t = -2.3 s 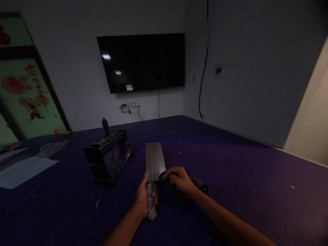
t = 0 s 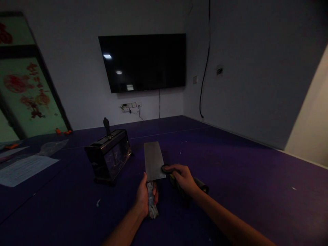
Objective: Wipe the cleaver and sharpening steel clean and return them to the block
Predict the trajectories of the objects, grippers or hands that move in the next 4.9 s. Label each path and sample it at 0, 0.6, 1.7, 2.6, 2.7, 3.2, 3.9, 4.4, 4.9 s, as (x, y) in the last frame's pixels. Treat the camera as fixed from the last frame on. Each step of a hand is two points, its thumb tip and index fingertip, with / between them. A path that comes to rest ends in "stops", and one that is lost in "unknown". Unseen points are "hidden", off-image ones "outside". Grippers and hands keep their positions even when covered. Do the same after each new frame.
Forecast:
right hand: (173, 172)/(166, 169) (172, 175)/(164, 172) (170, 177)/(162, 175) (171, 177)/(162, 176) (170, 178)/(161, 177) (171, 177)/(162, 175) (171, 178)/(162, 177) (173, 172)/(165, 168) (172, 175)/(163, 174)

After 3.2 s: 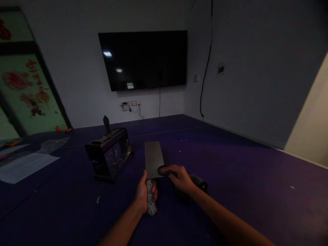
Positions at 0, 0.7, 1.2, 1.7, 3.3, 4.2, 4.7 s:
right hand: (170, 175)/(161, 173) (170, 176)/(161, 175) (172, 170)/(164, 167) (171, 173)/(163, 172) (169, 179)/(162, 177) (168, 182)/(161, 180) (168, 182)/(161, 180)

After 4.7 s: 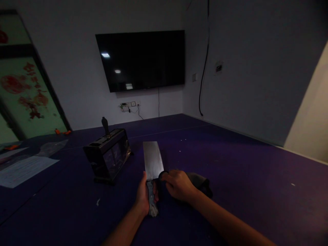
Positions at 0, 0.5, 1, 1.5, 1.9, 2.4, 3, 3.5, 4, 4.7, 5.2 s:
steel cleaver with marbled handle: (153, 169) (153, 168) (153, 168) (152, 168) (153, 168) (157, 170) (159, 171) (157, 171) (156, 171) (160, 172) (161, 173)
left hand: (145, 172)/(154, 189) (146, 172)/(154, 189) (146, 171)/(154, 192) (146, 171)/(154, 189) (146, 171)/(154, 190) (149, 172)/(156, 194) (151, 172)/(157, 197) (149, 172)/(157, 195) (148, 172)/(157, 195) (152, 172)/(157, 197) (153, 174)/(157, 198)
right hand: (168, 183)/(161, 181) (169, 184)/(162, 184) (172, 180)/(168, 182) (170, 183)/(160, 179) (170, 181)/(160, 177) (173, 174)/(163, 167) (174, 170)/(165, 159) (172, 175)/(163, 169) (171, 178)/(162, 173) (175, 169)/(167, 159) (178, 166)/(169, 157)

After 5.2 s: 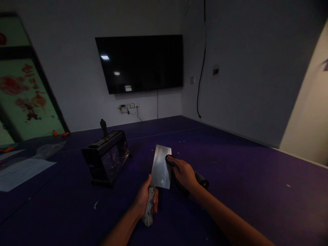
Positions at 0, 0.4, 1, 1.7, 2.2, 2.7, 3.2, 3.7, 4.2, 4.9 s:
right hand: (176, 168)/(168, 159) (173, 173)/(163, 168) (175, 169)/(166, 163) (174, 171)/(166, 164) (175, 169)/(166, 162) (179, 164)/(172, 156) (182, 163)/(175, 152) (179, 165)/(173, 155) (178, 167)/(172, 157) (172, 173)/(164, 165)

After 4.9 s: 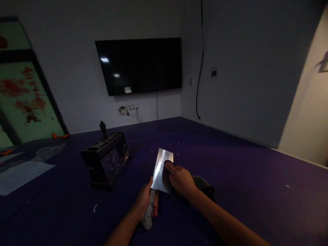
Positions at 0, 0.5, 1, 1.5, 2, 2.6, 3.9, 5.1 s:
right hand: (172, 175)/(164, 167) (177, 168)/(171, 156) (177, 169)/(170, 158) (173, 173)/(166, 165) (178, 166)/(172, 157) (176, 169)/(169, 162) (175, 171)/(168, 163) (175, 171)/(168, 160)

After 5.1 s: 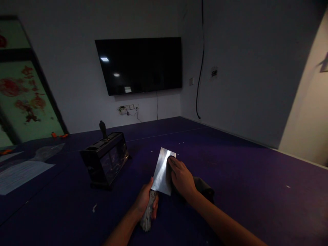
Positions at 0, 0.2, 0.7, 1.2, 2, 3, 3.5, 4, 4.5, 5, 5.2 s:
steel cleaver with marbled handle: (161, 180) (161, 180) (162, 182) (160, 180) (155, 176) (157, 177) (152, 175) (156, 176) (159, 178) (164, 184) (164, 184)
left hand: (152, 179)/(156, 205) (152, 179)/(156, 205) (154, 180)/(156, 207) (151, 179)/(156, 205) (147, 176)/(153, 199) (149, 178)/(154, 202) (145, 177)/(151, 197) (148, 177)/(155, 200) (152, 179)/(156, 205) (156, 180)/(157, 209) (157, 181)/(158, 210)
right hand: (175, 171)/(168, 160) (175, 171)/(167, 159) (178, 168)/(171, 156) (173, 174)/(165, 163) (167, 188)/(157, 188) (171, 178)/(159, 170) (166, 189)/(153, 189) (168, 184)/(155, 179) (172, 176)/(161, 170) (178, 166)/(169, 158) (178, 166)/(170, 157)

